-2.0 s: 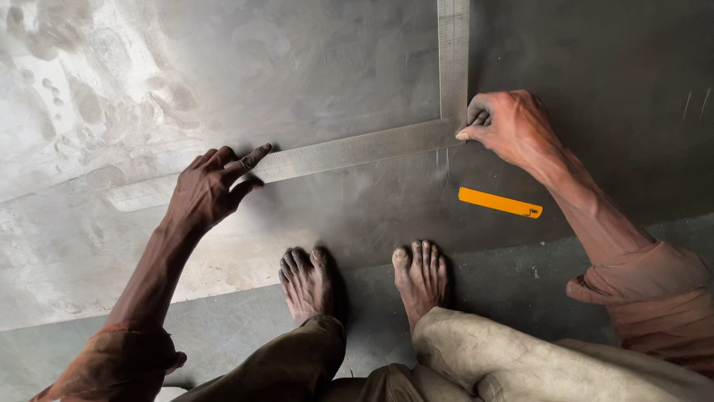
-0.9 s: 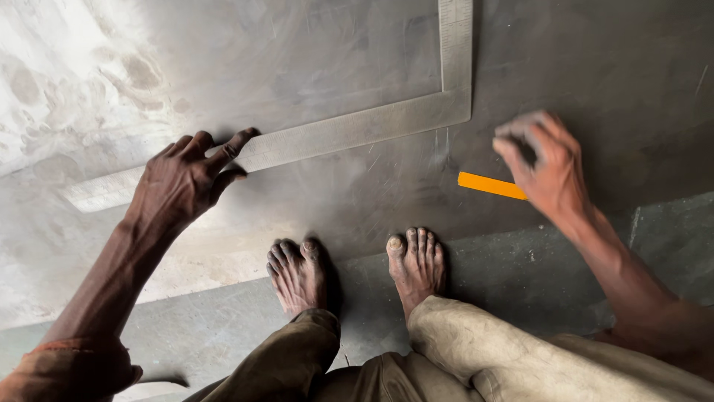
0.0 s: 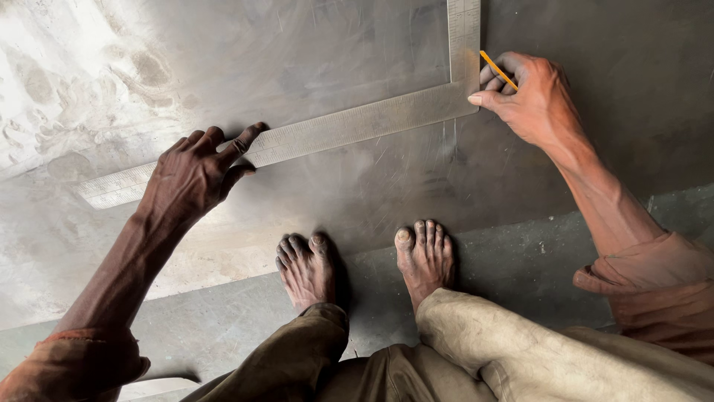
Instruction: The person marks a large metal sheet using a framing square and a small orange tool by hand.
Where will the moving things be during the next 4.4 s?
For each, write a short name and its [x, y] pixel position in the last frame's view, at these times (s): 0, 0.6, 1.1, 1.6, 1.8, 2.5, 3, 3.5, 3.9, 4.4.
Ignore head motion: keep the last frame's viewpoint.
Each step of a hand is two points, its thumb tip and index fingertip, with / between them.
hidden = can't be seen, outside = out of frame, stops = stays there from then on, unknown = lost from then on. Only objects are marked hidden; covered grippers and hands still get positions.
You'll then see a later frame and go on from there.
steel framing square: [371, 119] [382, 125] [389, 111] [382, 112] [387, 119] [376, 116] [362, 119] [357, 138] [368, 128] [363, 125]
small orange marking tool: [500, 71] [543, 92] hidden hidden hidden hidden hidden [573, 45] [516, 88] [521, 106]
left hand: [250, 171]/[261, 127] [259, 171]/[266, 126] [263, 164]/[271, 120] [259, 155]/[267, 112] [270, 156]/[283, 113] [264, 159]/[269, 113] [248, 171]/[256, 126] [248, 180]/[257, 141] [263, 170]/[270, 132] [257, 168]/[264, 124]
right hand: [474, 99]/[486, 90] [510, 103]/[504, 105] [424, 213]/[436, 204] [413, 237]/[419, 221] [409, 226]/[423, 217] [407, 214]/[420, 205] [415, 192]/[433, 177] [501, 123]/[509, 98] [474, 109]/[485, 91] [486, 104]/[491, 75]

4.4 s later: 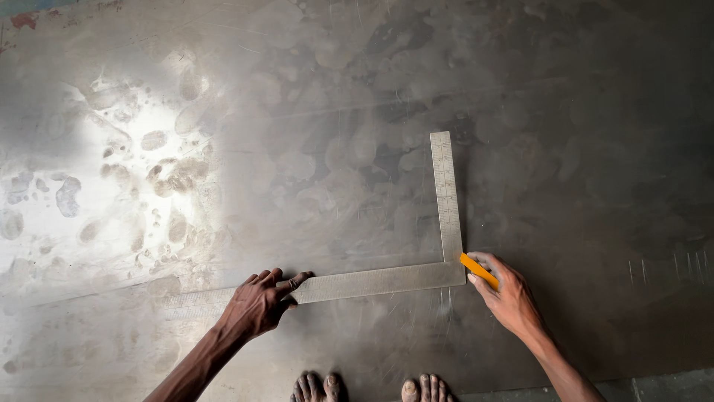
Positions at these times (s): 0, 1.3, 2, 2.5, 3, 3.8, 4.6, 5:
small orange marking tool: [481, 271] [485, 281] [480, 274] [477, 265] [477, 263] [457, 302] [460, 322] [456, 302]
right hand: [471, 275]/[473, 257] [485, 286]/[481, 273] [468, 278]/[477, 263] [462, 280]/[467, 269] [463, 281]/[469, 271] [443, 308]/[444, 292] [446, 332]/[447, 311] [442, 307]/[445, 295]

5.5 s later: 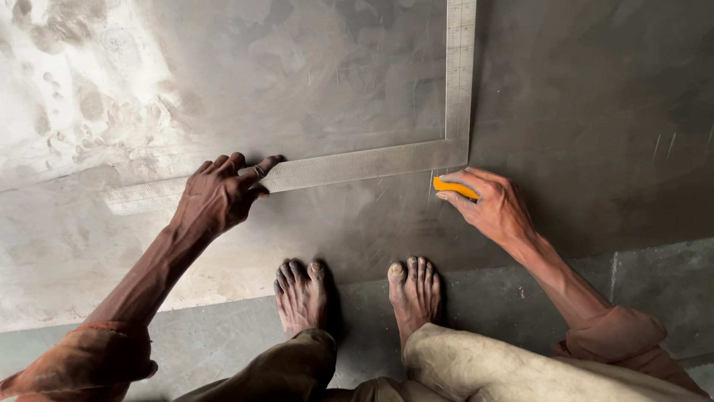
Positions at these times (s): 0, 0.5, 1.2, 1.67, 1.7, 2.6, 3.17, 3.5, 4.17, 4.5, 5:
steel framing square: [368, 164] [370, 164] [372, 165] [371, 162] [372, 161] [374, 162] [375, 163] [374, 162] [379, 164] [377, 167] [382, 158]
small orange marking tool: [457, 189] [444, 186] [446, 188] [445, 214] [443, 236] [445, 228] [434, 187] [425, 214] [435, 187] [430, 226] [492, 151]
right hand: [444, 198]/[444, 180] [430, 191]/[436, 177] [433, 198]/[436, 182] [431, 230]/[439, 219] [430, 246]/[437, 233] [437, 239]/[440, 224] [420, 193]/[424, 180] [422, 222]/[428, 214] [424, 193]/[428, 179] [410, 245]/[410, 228] [467, 162]/[486, 129]

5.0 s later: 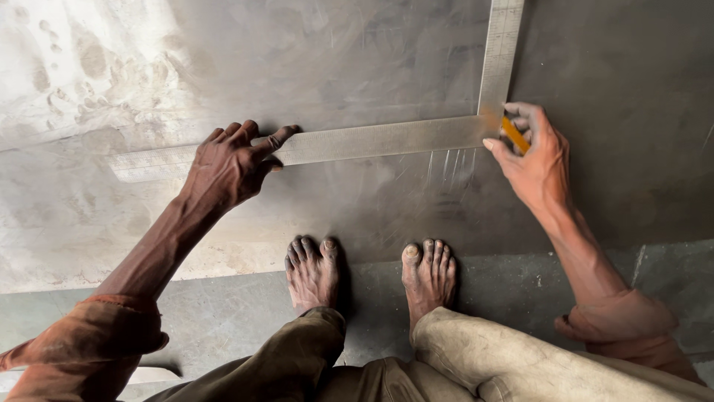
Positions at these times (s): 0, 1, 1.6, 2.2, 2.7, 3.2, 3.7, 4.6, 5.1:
small orange marking tool: [514, 134] [477, 183] [465, 199] [466, 207] [468, 205] [470, 203] [491, 187] [488, 172] [482, 187]
right hand: [487, 144]/[510, 109] [458, 186]/[459, 172] [448, 202]/[448, 186] [451, 209]/[453, 194] [451, 208]/[452, 192] [451, 207]/[453, 193] [470, 188]/[473, 173] [472, 174]/[478, 161] [464, 185]/[464, 177]

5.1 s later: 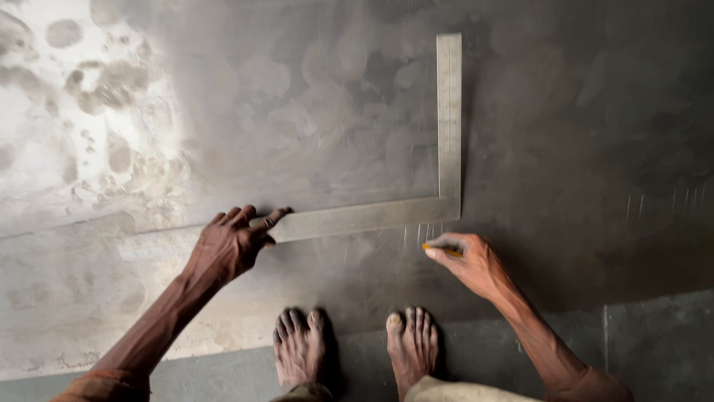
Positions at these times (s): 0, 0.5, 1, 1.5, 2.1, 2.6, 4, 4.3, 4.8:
small orange marking tool: [446, 251] [441, 246] [433, 261] [452, 230] [468, 200] [467, 191] [420, 236] [411, 237] [408, 236]
left hand: [269, 244]/[284, 211] [268, 240]/[285, 205] [268, 239]/[281, 207] [268, 238]/[284, 206] [269, 240]/[284, 208] [290, 239]/[299, 200] [298, 234]/[315, 201] stops
right hand: [431, 251]/[431, 243] [424, 249]/[426, 234] [417, 261]/[416, 248] [433, 241]/[433, 228] [455, 212]/[470, 183] [455, 218]/[473, 199] [410, 244]/[410, 222] [400, 245]/[401, 228] [399, 244]/[399, 226]

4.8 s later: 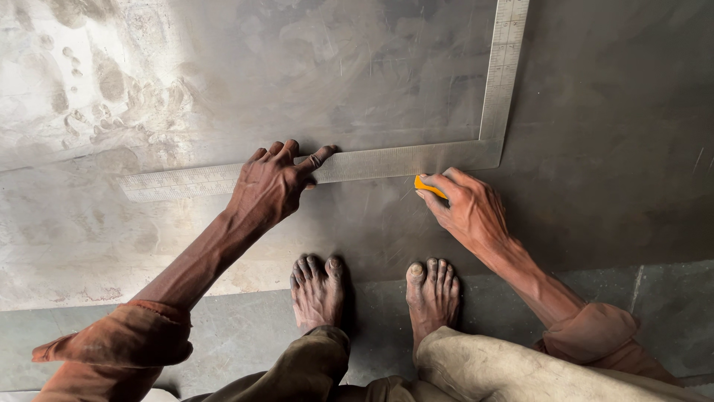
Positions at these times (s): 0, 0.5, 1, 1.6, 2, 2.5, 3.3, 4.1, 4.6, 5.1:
small orange marking tool: [433, 189] [441, 195] [435, 186] [434, 191] [430, 244] [435, 189] [467, 210] [465, 210] [465, 209] [467, 219]
right hand: [422, 196]/[424, 177] [429, 202]/[428, 184] [426, 195]/[429, 180] [422, 197]/[424, 183] [418, 253]/[421, 242] [425, 196]/[426, 180] [454, 217]/[458, 201] [454, 217]/[455, 199] [454, 216]/[455, 199] [453, 223]/[458, 206]

